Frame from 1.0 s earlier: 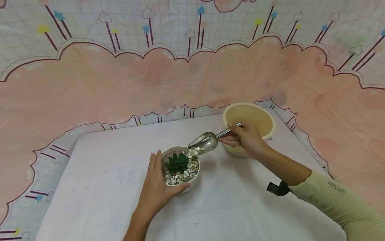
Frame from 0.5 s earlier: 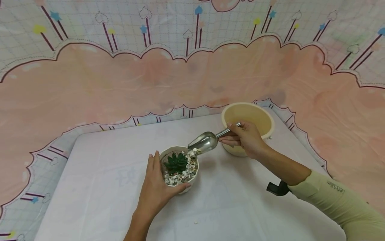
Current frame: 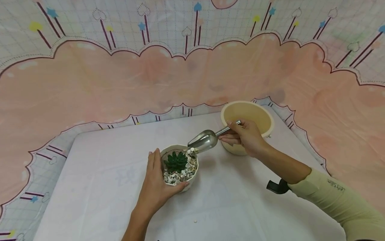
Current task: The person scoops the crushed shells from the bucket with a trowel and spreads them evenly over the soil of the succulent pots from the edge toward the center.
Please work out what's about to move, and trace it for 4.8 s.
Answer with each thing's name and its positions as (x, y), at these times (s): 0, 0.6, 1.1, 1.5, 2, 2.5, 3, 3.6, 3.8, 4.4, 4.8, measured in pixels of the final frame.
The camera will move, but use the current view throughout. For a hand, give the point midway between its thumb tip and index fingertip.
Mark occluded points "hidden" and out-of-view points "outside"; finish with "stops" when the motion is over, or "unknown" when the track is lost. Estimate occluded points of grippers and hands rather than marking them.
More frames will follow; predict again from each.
metal scoop trowel: (209, 138) (208, 139) (211, 143) (213, 146) (215, 146) (248, 105) (260, 102) (247, 113) (246, 113) (246, 120) (250, 123)
right hand: (224, 125) (224, 126) (225, 128) (226, 129) (229, 128) (267, 90) (269, 88) (246, 99) (242, 102) (241, 108) (243, 109)

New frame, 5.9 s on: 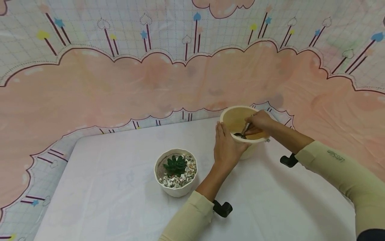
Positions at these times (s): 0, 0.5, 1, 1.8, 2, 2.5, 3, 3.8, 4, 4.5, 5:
metal scoop trowel: (242, 133) (240, 133) (243, 127) (248, 119) (251, 116) (255, 116) (256, 116) (236, 133) (232, 138) (221, 148) (215, 156)
left hand: (232, 132) (232, 132) (232, 132) (229, 131) (226, 131) (212, 135) (190, 144) (171, 160) (170, 165) (170, 169) (170, 169)
right hand: (240, 122) (239, 123) (246, 116) (260, 110) (264, 109) (269, 111) (271, 112) (254, 124) (249, 128) (239, 138) (232, 147)

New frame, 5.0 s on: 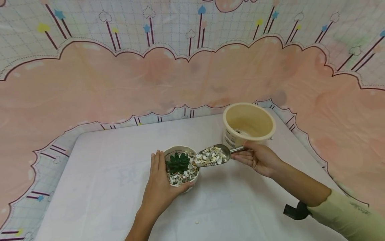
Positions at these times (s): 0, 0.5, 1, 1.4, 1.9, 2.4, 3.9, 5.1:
metal scoop trowel: (218, 154) (215, 154) (214, 153) (213, 151) (214, 150) hidden (215, 146) (216, 145)
right hand: (236, 145) (232, 145) (232, 141) (230, 139) (229, 137) unknown

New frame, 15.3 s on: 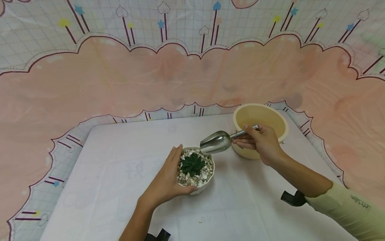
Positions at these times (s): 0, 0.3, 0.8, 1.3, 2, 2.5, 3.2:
metal scoop trowel: (221, 141) (221, 141) (238, 118) (278, 114) (259, 132) stops
right hand: (238, 129) (236, 129) (258, 106) (286, 94) (256, 117) (252, 122) (251, 124)

